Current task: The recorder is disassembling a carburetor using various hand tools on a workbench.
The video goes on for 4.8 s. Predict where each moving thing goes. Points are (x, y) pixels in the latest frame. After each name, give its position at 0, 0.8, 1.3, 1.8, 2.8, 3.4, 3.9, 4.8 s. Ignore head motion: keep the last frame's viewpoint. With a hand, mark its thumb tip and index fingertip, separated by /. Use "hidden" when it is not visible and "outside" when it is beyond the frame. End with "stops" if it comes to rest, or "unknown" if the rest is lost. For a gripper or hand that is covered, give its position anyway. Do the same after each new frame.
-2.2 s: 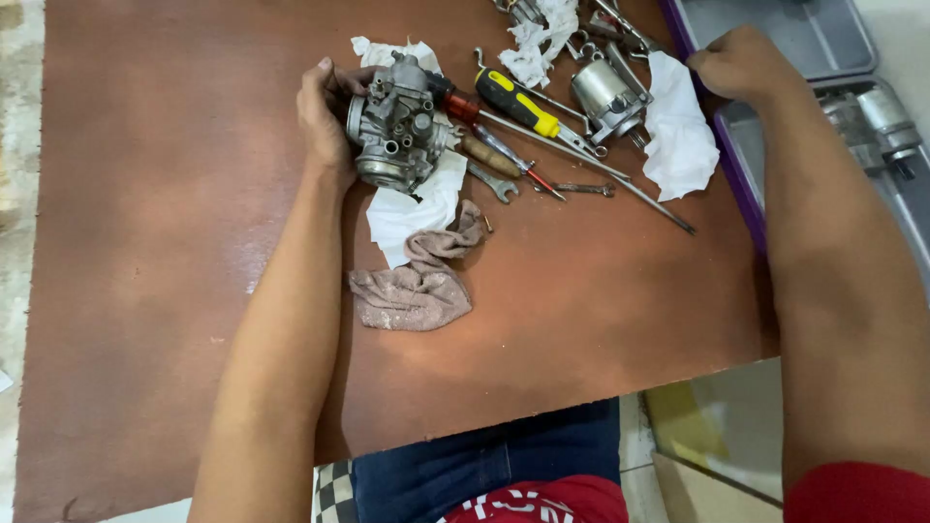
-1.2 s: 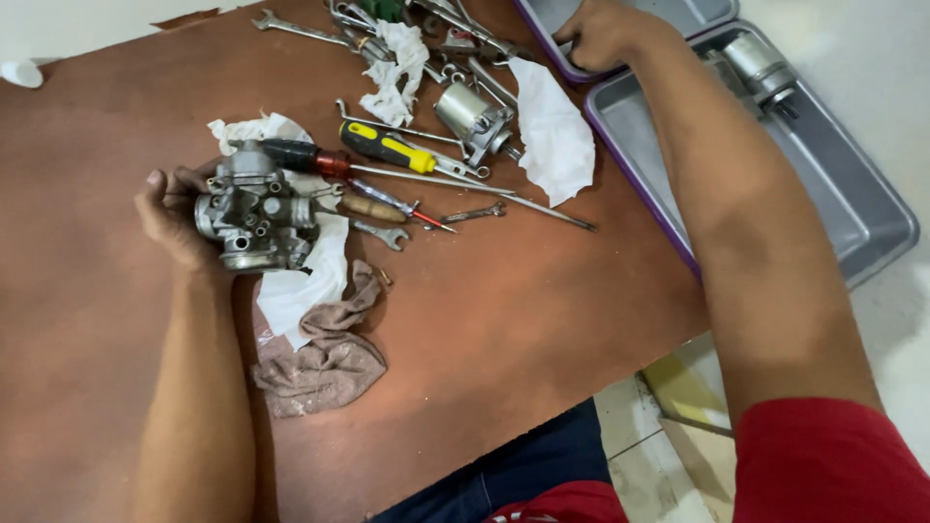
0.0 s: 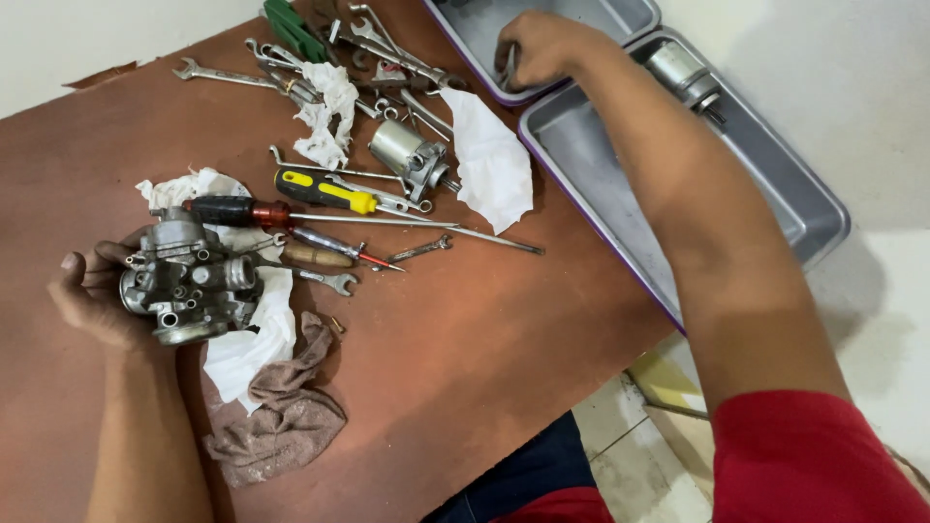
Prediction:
grey metal carburetor: (187, 279) (180, 289) (131, 302) (149, 301) (188, 275) (193, 250) (192, 241) (203, 232)
left hand: (70, 262)/(123, 257) (58, 273)/(113, 265) (44, 289)/(65, 282) (34, 295)/(91, 286) (59, 270)/(106, 254) (65, 233)/(124, 237) (67, 223)/(129, 223) (73, 218)/(142, 216)
right hand: (523, 86)/(506, 67) (539, 56)/(518, 59) (554, 108)/(538, 107) (525, 81)/(515, 59) (519, 67)/(503, 60) (364, 296)/(362, 292) (416, 238)/(407, 231) (571, 120)/(556, 103)

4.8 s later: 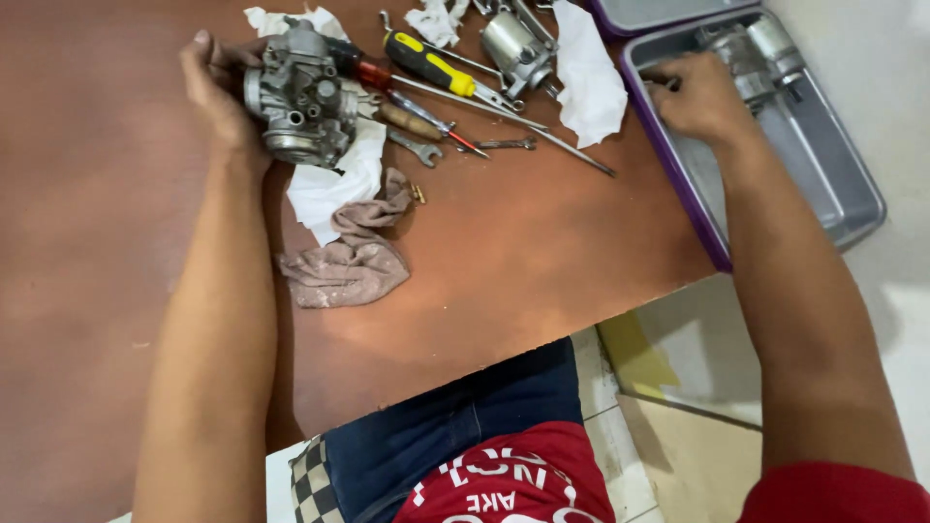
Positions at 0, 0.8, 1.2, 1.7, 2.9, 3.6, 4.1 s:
small silver valve needle: hidden hidden hidden hidden (626, 52) (456, 77) (441, 94)
left hand: (199, 43)/(252, 66) (203, 42)/(257, 66) (210, 39)/(259, 61) (211, 41)/(257, 60) (205, 38)/(250, 61) (218, 34)/(262, 57) (216, 29)/(255, 58)
right hand: (657, 90)/(646, 72) (648, 75)/(648, 56) (650, 81)/(650, 64) (659, 88)/(650, 71) (635, 50)/(630, 38) (465, 77)/(461, 62) (449, 96)/(443, 83)

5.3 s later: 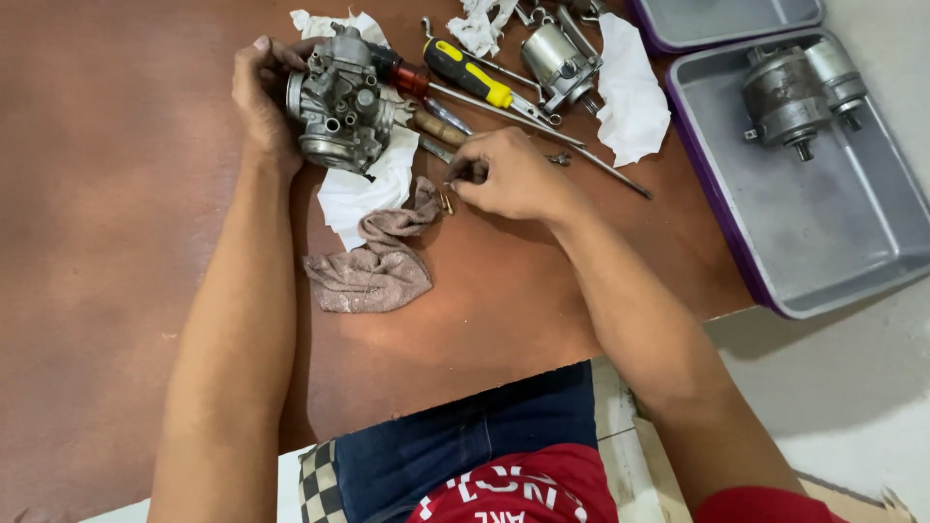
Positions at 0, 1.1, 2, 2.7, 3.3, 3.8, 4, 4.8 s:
right hand: (463, 189)/(452, 177) (517, 129)/(512, 124) (517, 131)/(513, 126) (514, 133)/(511, 132) (514, 134)/(510, 131) (510, 138)/(506, 134) (509, 140)/(506, 136) (505, 141)/(496, 134)

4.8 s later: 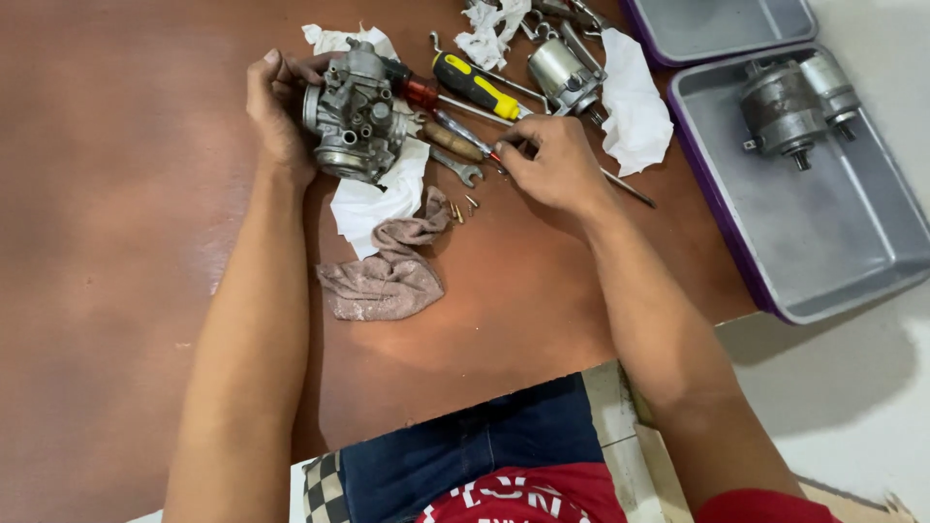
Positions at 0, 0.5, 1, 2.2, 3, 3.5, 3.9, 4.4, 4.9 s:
long brass jet: (459, 214) (459, 214) (459, 214) (459, 214) (459, 214) (459, 214) (462, 216) (478, 210) (481, 209)
right hand: (509, 153)/(500, 145) (493, 153)/(487, 142) (491, 181)/(476, 172) (490, 204)/(475, 189) (503, 204)/(481, 185) (480, 225)/(466, 202) (483, 209)/(458, 208) (497, 201)/(464, 201) (503, 188)/(483, 182)

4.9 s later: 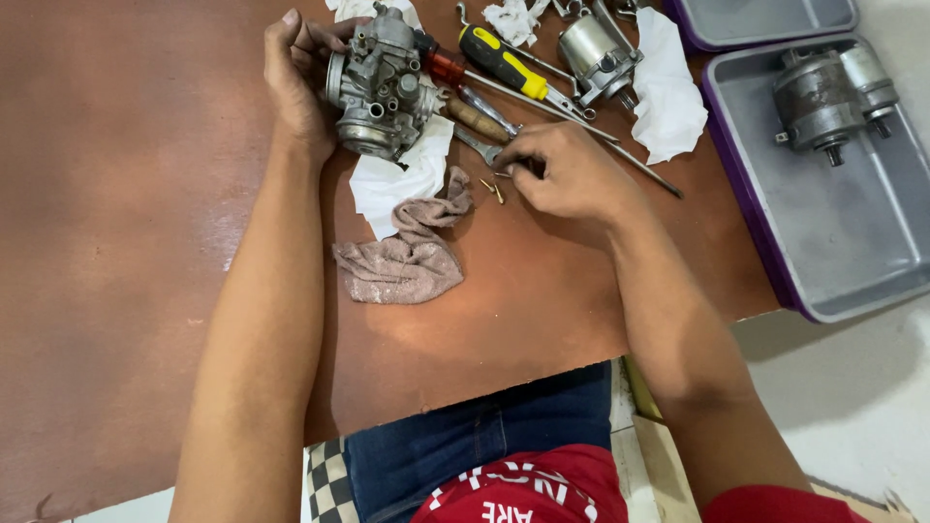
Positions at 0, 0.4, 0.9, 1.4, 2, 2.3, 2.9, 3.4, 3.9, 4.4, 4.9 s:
small silver valve needle: (503, 174) (504, 176) (504, 176) (504, 176) (504, 176) (505, 178) (518, 157) (546, 135) (544, 131) (511, 161) (411, 107)
right hand: (525, 173)/(504, 166) (548, 172)/(530, 166) (545, 191)/(538, 177) (530, 196)/(529, 184) (547, 182)/(532, 176) (527, 187)/(520, 173) (531, 167)/(523, 149) (553, 142)/(555, 126) (549, 133)/(550, 114) (525, 170)/(511, 157) (428, 117)/(420, 99)

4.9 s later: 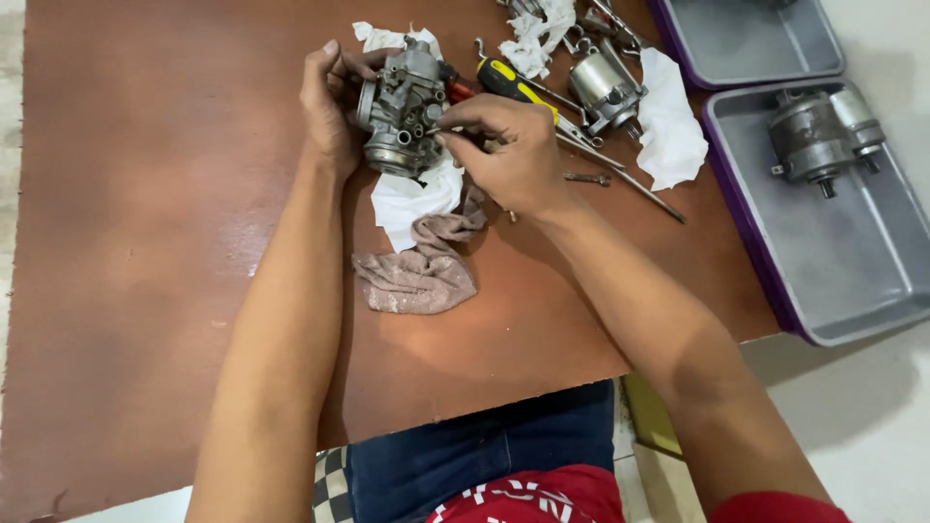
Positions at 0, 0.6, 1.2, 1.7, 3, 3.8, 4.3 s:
right hand: (448, 140)/(442, 124) (438, 142)/(415, 135) (431, 131)/(417, 130) (430, 119)/(448, 129) (435, 121)/(428, 116) (553, 204)/(542, 198) (414, 191)/(430, 38)

